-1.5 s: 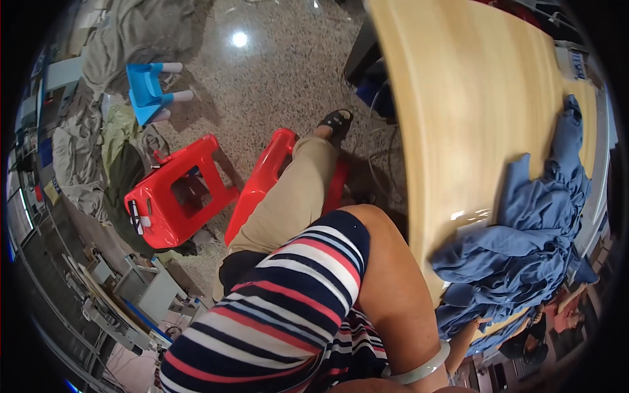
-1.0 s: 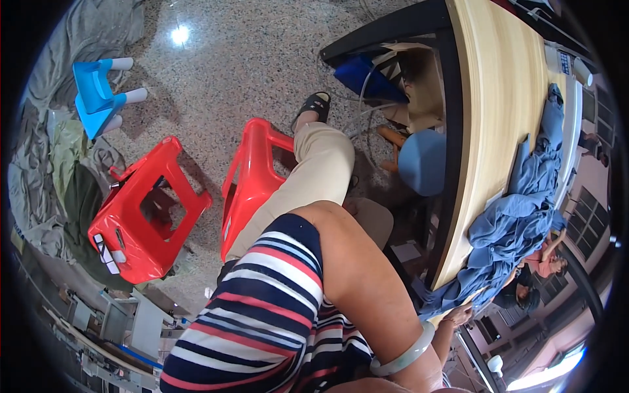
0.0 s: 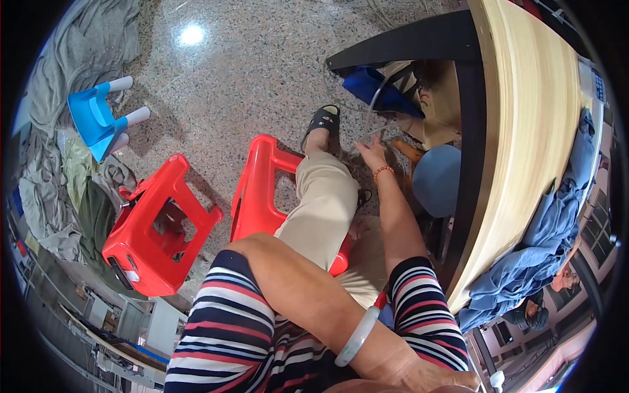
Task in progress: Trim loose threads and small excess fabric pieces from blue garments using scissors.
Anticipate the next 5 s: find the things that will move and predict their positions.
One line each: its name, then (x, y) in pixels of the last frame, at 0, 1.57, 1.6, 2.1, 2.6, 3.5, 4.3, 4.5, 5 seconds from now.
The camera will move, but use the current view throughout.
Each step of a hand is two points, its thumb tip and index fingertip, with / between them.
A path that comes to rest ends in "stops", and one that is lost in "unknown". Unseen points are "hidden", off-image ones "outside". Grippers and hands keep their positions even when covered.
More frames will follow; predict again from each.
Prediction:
red air blow gun: hidden (414, 310) (425, 324) (491, 325) (454, 299) (526, 256) (549, 282) (515, 291) (513, 291)
blue collared shirt: hidden (493, 288) (493, 288) (493, 288) (485, 274) (495, 271) (519, 270) (519, 276) (514, 253)
left hand: outside (344, 342)/(348, 334) (345, 342)/(350, 333) (471, 315)/(485, 314) (489, 253)/(493, 254) (487, 264)/(502, 255) (533, 261)/(539, 235) (536, 262)/(549, 250) (535, 239)/(532, 237)
right hand: (352, 141)/(365, 135) (384, 335)/(379, 324) (393, 348)/(389, 336) (483, 325)/(475, 325) (441, 310)/(448, 303) (517, 258)/(514, 261) (546, 282)/(538, 283) (512, 295)/(509, 296) (508, 298)/(507, 297)

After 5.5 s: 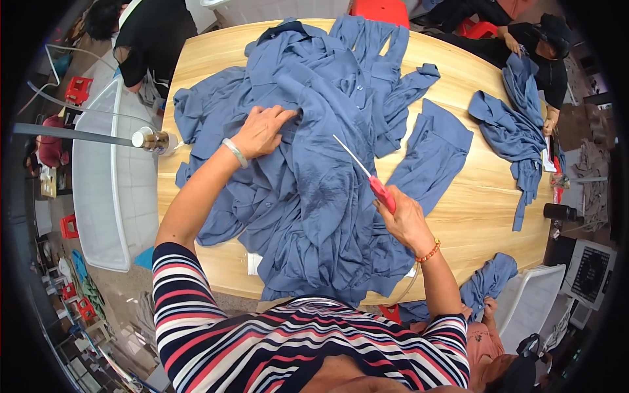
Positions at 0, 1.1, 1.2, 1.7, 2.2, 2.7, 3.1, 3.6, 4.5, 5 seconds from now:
red air blow gun: (380, 193) (357, 217) (358, 216) (356, 217) (363, 226) (402, 244) (423, 254) (442, 262) (423, 186) (437, 66)
blue collared shirt: (324, 167) (328, 173) (328, 173) (327, 177) (321, 180) (333, 195) (475, 264) (483, 232) stops
blue collared shirt: (421, 177) (421, 177) (421, 177) (421, 177) (421, 177) (421, 177) (421, 177) (403, 209) (369, 200) (312, 154)
left hand: (281, 134)/(294, 114) (309, 153)/(308, 143) (310, 153)/(308, 145) (304, 160)/(296, 163) (291, 151)/(286, 164) (340, 261)/(340, 260) (430, 355)/(433, 345) (355, 237)/(357, 208) (294, 238)/(299, 221) (265, 290)/(269, 268)
right hand: (379, 202)/(385, 195) (355, 229)/(359, 218) (357, 227)/(361, 217) (361, 227)/(371, 222) (362, 234)/(368, 224) (340, 266)/(340, 254) (381, 259)/(385, 246) (435, 267)/(435, 268) (416, 189)/(422, 186) (415, 81)/(414, 82)

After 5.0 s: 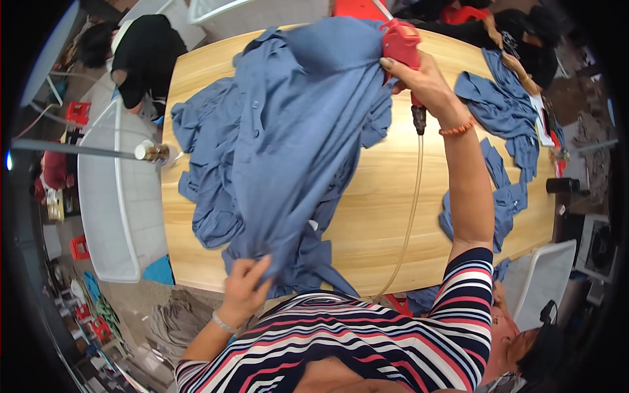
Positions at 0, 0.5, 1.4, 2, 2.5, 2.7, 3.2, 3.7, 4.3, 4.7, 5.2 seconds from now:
red air blow gun: (403, 47) (380, 166) (342, 191) (342, 193) (323, 248) (373, 252) (467, 252) (493, 218) (380, 167) (397, 169) (385, 159)
blue collared shirt: (295, 142) (309, 183) (296, 182) (297, 182) (308, 151) (376, 208) (458, 224) (465, 217) stops
blue collared shirt: (332, 143) (332, 143) (332, 143) (332, 143) (332, 143) (332, 143) (332, 143) (334, 153) (333, 162) (339, 158) (338, 156)
left hand: (266, 282)/(267, 259) (313, 150)/(306, 133) (282, 133)/(279, 130) (277, 136)/(277, 132) (344, 184)/(345, 175) (433, 301)/(441, 293) (340, 107)/(333, 90) (346, 113)/(344, 115) (342, 124)/(338, 126) (344, 103)/(338, 95) (343, 111)/(340, 109)
right hand: (384, 63)/(385, 65) (372, 175)/(377, 167) (341, 200)/(349, 193) (338, 209)/(347, 201) (335, 252)/(336, 240) (403, 260)/(404, 248) (464, 247)/(466, 248) (487, 222)/(490, 218) (379, 179)/(387, 172) (392, 176)/(398, 167) (383, 174)/(391, 167)

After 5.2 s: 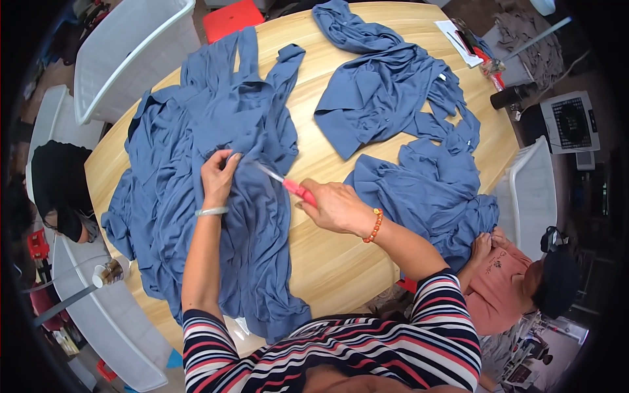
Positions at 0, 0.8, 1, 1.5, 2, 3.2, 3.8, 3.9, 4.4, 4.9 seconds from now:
red air blow gun: (298, 191) (528, 172) (463, 183) (368, 247) (438, 162) (301, 266) (299, 259) (300, 259) (281, 261) (235, 255)
blue collared shirt: (258, 201) (387, 259) (371, 268) (369, 276) (268, 348) stops
blue collared shirt: hidden (239, 178) (239, 178) (239, 178) (237, 185) (244, 186) (238, 182) (237, 182) (229, 186) (228, 181)
left hand: (238, 157)/(236, 155) (281, 254)/(271, 242) (270, 296)/(257, 285) (310, 290)/(308, 290) (236, 271)/(227, 262) (219, 259)/(228, 257) (213, 238)/(225, 241) (204, 241)/(212, 243) (194, 240)/(197, 239) (197, 236)/(199, 237)
right hand: (303, 208)/(309, 194) (510, 169)/(510, 169) (454, 199)/(457, 184) (377, 252)/(368, 235) (427, 178)/(428, 159) (302, 274)/(295, 260) (300, 269)/(292, 252) (301, 268)/(292, 252) (281, 272)/(274, 254) (244, 266)/(243, 250)

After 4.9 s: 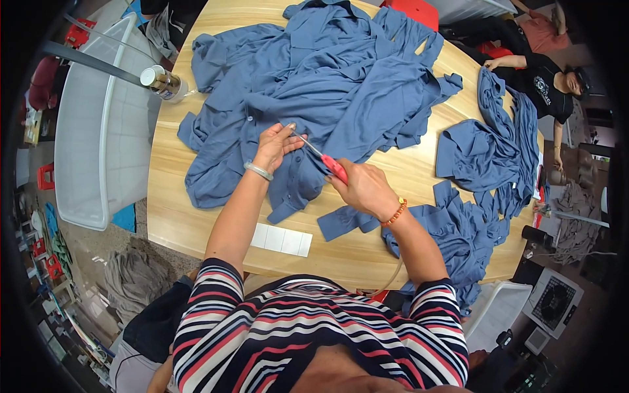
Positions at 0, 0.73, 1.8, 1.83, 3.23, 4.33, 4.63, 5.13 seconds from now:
red air blow gun: (334, 168) hidden (347, 214) (348, 211) (372, 218) (474, 266) (435, 232) (391, 221)
blue collared shirt: (364, 113) (472, 223) (455, 236) (455, 236) (455, 236) hidden hidden hidden
blue collared shirt: hidden (312, 123) (318, 117) (318, 117) (324, 134) (460, 235) (465, 232) (465, 232)
blue collared shirt: hidden hidden hidden hidden hidden (316, 100) (317, 108) (343, 114)
left hand: (292, 125)/(292, 128) (409, 276)/(420, 262) (294, 147)/(295, 151) (294, 150)/(296, 153) (322, 183)/(320, 180) (300, 134)/(284, 118) (328, 178)/(333, 164) (339, 151)/(330, 139)
right hand: (336, 182)/(342, 170) (485, 246)/(482, 248) (344, 221)/(347, 200) (345, 219)/(349, 198) (369, 228)/(370, 211) (470, 260)/(467, 263) (427, 234)/(435, 219) (385, 228)/(392, 208)

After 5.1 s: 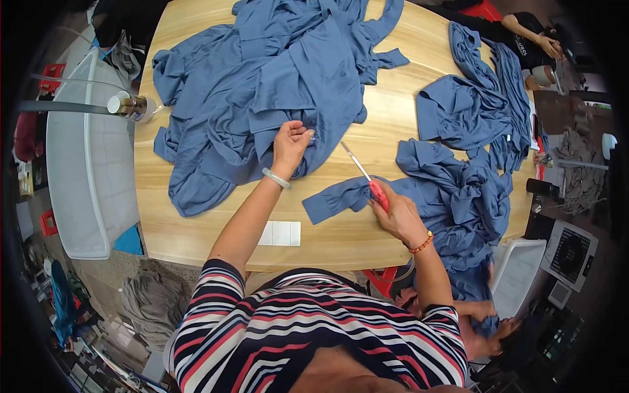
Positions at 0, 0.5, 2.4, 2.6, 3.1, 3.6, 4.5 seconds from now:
red air blow gun: (378, 194) (368, 196) (365, 165) (377, 168) (407, 176) (433, 184) (373, 194)
blue collared shirt: (310, 93) (328, 88) (320, 76) (395, 98) (491, 202) (461, 184) (461, 184)
blue collared shirt: hidden hidden hidden hidden (271, 101) (263, 109) (294, 133)
left hand: (312, 132)/(303, 122) (321, 132)/(313, 123) (293, 115)/(297, 113) (348, 180)/(354, 176) (417, 256)/(424, 250) (250, 138)/(241, 133) (272, 168)/(273, 151)
right hand: (373, 202)/(377, 180) (365, 202)/(366, 182) (353, 171)/(359, 162) (350, 191)/(353, 177) (494, 220)/(489, 224) (424, 188)/(431, 171) (367, 202)/(371, 181)

